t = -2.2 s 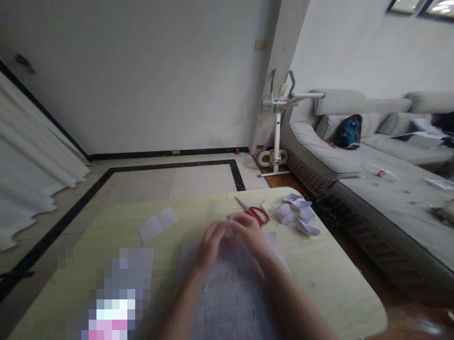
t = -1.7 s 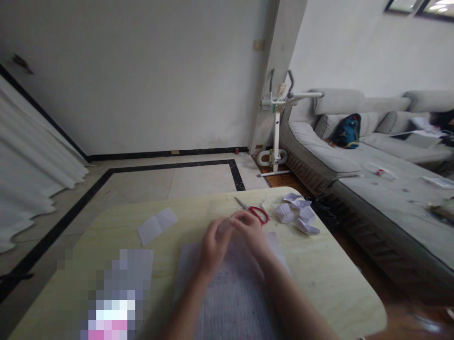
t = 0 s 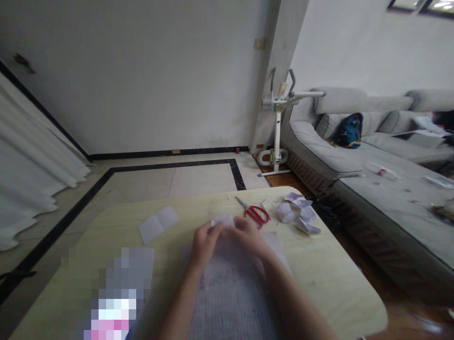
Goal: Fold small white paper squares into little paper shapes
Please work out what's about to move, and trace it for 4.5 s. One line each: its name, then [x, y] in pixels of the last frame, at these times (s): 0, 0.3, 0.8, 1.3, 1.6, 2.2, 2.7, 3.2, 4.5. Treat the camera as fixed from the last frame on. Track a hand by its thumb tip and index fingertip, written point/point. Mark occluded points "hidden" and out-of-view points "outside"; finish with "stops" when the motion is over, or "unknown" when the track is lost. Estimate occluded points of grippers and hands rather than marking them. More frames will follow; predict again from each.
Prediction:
right hand: [226, 226]/[228, 233] [226, 227]/[228, 235] [229, 222]/[230, 228] [230, 221]/[231, 227] [230, 221]/[230, 228] [229, 225]/[224, 224] [232, 218]/[227, 215] [232, 221]/[226, 220] [231, 221]/[231, 226]

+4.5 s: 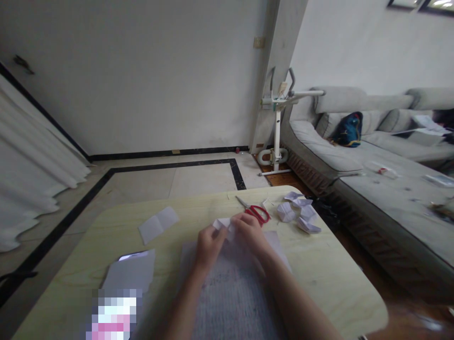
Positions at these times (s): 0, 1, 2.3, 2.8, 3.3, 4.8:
left hand: [227, 227]/[227, 234] [226, 225]/[225, 235] [223, 222]/[223, 232] [224, 222]/[224, 228] [223, 223]/[223, 231] [223, 223]/[225, 223]
right hand: [232, 220]/[232, 226] [230, 221]/[232, 229] [228, 223]/[235, 233] [229, 223]/[226, 225] [225, 232]/[225, 212] [229, 223]/[229, 223]

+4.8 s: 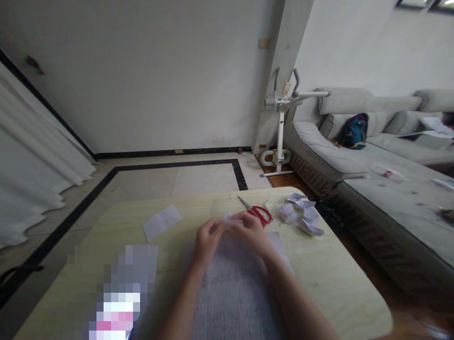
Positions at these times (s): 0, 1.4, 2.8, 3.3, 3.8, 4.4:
right hand: [231, 223]/[231, 223] [233, 221]/[231, 222] [230, 222]/[229, 228] [231, 222]/[229, 226] [231, 221]/[232, 230] [231, 220]/[234, 234]

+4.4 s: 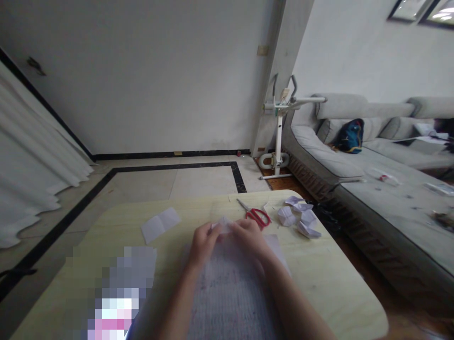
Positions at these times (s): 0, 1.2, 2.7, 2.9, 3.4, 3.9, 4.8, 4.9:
left hand: [224, 224]/[223, 233] [224, 225]/[221, 237] [223, 222]/[217, 213] [223, 222]/[218, 215] [224, 225]/[224, 218] [226, 226]/[224, 219] [223, 223]/[222, 235] [224, 223]/[223, 236]
right hand: [229, 222]/[233, 236] [229, 226]/[227, 231] [230, 224]/[230, 229] [231, 223]/[232, 230] [234, 219]/[235, 229] [234, 220]/[233, 217] [232, 224]/[230, 229] [232, 224]/[230, 229]

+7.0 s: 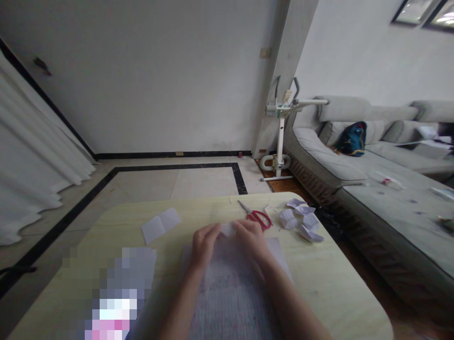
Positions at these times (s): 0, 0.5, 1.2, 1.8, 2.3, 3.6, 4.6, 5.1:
left hand: [221, 225]/[223, 237] [228, 228]/[229, 228] [221, 223]/[223, 233] [218, 222]/[221, 235] [220, 224]/[223, 235] [227, 226]/[225, 226] [225, 225]/[226, 228] [223, 223]/[224, 225]

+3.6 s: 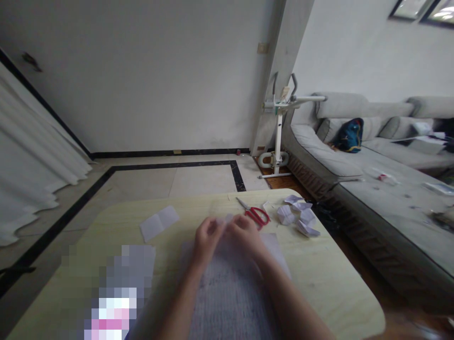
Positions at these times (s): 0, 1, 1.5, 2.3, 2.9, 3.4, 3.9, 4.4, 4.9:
small white folded paper: [225, 221] [228, 223] [226, 221] [225, 218] [230, 220] [228, 229] stops
left hand: [225, 223]/[223, 223] [223, 221]/[225, 225] [221, 220]/[222, 222] [223, 222]/[226, 213] [224, 222]/[228, 214] [226, 225]/[231, 228] [229, 233]/[229, 239] [223, 229]/[221, 236] [223, 231]/[216, 239]
right hand: [228, 225]/[230, 228] [234, 217]/[234, 230] [229, 221]/[231, 224] [230, 222]/[226, 223] [229, 225]/[229, 226] [230, 227]/[230, 233] [232, 233]/[234, 238] [234, 230]/[232, 235] [233, 231]/[230, 236]

